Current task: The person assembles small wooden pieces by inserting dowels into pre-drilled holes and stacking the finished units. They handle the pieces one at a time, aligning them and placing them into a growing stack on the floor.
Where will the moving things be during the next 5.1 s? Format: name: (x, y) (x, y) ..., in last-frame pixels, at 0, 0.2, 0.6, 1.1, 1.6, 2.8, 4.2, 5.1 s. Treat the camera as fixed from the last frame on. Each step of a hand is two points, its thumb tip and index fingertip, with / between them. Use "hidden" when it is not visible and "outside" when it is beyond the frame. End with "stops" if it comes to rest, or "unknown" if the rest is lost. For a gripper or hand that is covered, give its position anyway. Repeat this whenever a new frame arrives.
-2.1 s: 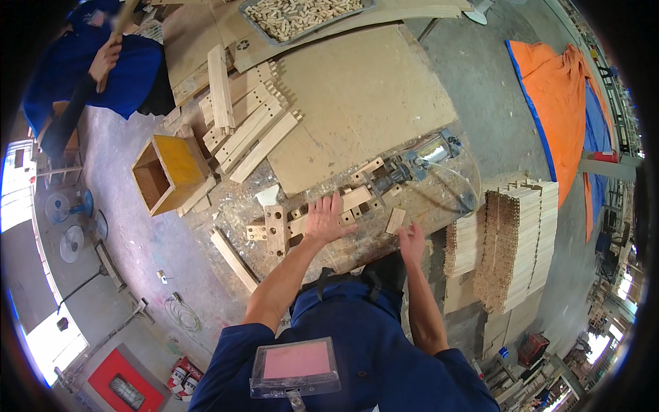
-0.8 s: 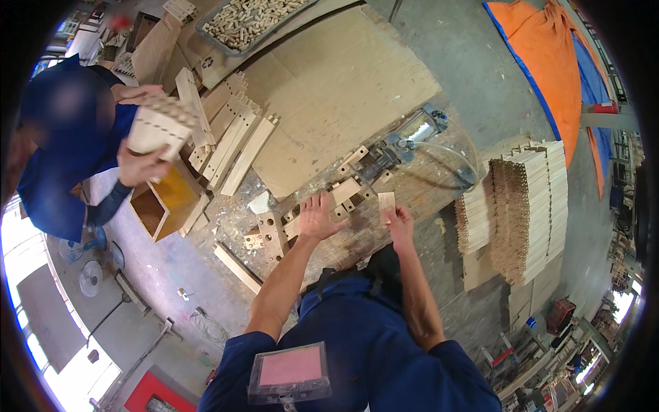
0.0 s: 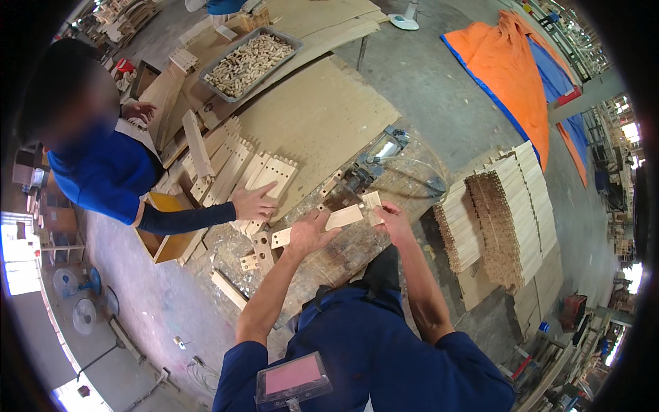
small wooden block: (374, 208) (368, 210) (366, 209) (387, 210) (391, 222) (400, 234) (374, 215) (373, 180)
drilled wooden slat: (317, 226) (317, 226) (320, 223) (322, 157) (310, 130) (351, 97) stops
drilled wooden slat: hidden hidden hidden hidden hidden (262, 189) (310, 223) (337, 190)
left hand: (338, 229)/(327, 212) (338, 231)/(327, 213) (339, 230)/(329, 211) (328, 145)/(305, 138) (322, 139)/(293, 137) (271, 190)/(271, 180) (321, 216)/(310, 218) (338, 185)/(332, 184)
right hand: (376, 206)/(373, 203) (371, 208)/(367, 204) (369, 208)/(363, 204) (389, 208)/(385, 206) (394, 220)/(390, 219) (402, 233)/(399, 229) (375, 213)/(372, 210) (379, 177)/(372, 174)

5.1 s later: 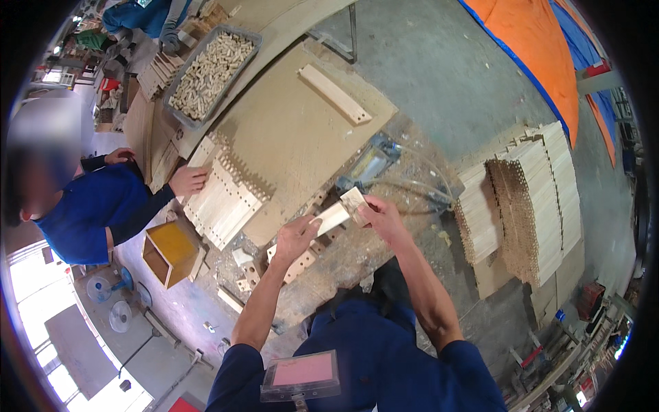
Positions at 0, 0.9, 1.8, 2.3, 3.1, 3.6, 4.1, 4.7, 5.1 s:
small wooden block: (356, 206) (395, 228) (370, 251) (353, 243) (356, 223) (398, 190) (403, 198) (389, 230) (368, 258)
drilled wooden slat: (309, 232) (320, 102) stops
drilled wooden slat: hidden (241, 233) (293, 252) (293, 254) (302, 247) (297, 134) (313, 108) stops
drilled wooden slat: hidden hidden hidden hidden hidden hidden (231, 219) (261, 217) (288, 255)
left hand: (315, 217)/(312, 212) (252, 224)/(242, 218) (301, 244)/(297, 244) (301, 244)/(297, 245) (315, 238)/(306, 240) (287, 130)/(278, 129) (305, 129)/(300, 127) (269, 219)/(269, 209) (305, 250)/(293, 234)
right hand: (362, 204)/(357, 197) (398, 229)/(395, 221) (372, 252)/(371, 244) (354, 243)/(354, 236) (358, 221)/(355, 215) (401, 191)/(397, 185) (409, 197)/(406, 190) (393, 231)/(390, 223) (375, 261)/(373, 252)

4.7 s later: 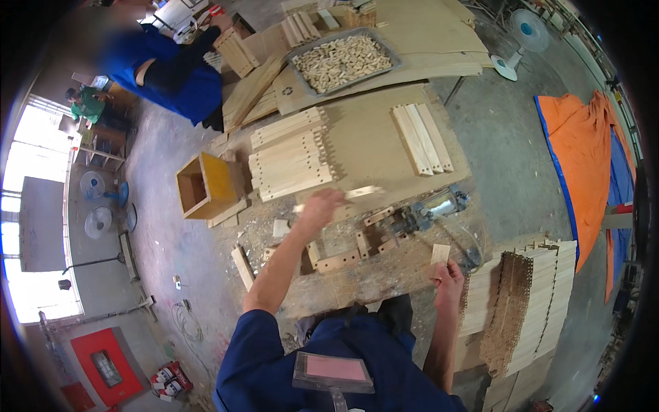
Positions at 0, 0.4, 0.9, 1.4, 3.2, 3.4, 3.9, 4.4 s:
small wooden block: (439, 261) (414, 276) (415, 265) (402, 268) (441, 245) (445, 250) (448, 253) (436, 273)
drilled wooden slat: (336, 199) (334, 246) (341, 248) (340, 246) (394, 191) (383, 152) (405, 143) (405, 143)
drilled wooden slat: (298, 185) (298, 185) (298, 185) (298, 185) (298, 185) (298, 185) (301, 186) (346, 219)
left hand: (337, 206)/(342, 197) (350, 250)/(345, 230) (351, 268)/(347, 236) (350, 267)/(347, 233) (388, 205)/(387, 187) (377, 143)/(371, 136) (332, 179)/(322, 169) (364, 216)/(370, 206)
right hand: (442, 262)/(440, 256) (420, 281)/(419, 273) (418, 268)/(418, 261) (405, 269)/(404, 263) (441, 248)/(437, 242) (447, 249)/(445, 243) (453, 254)/(450, 250) (439, 275)/(438, 269)

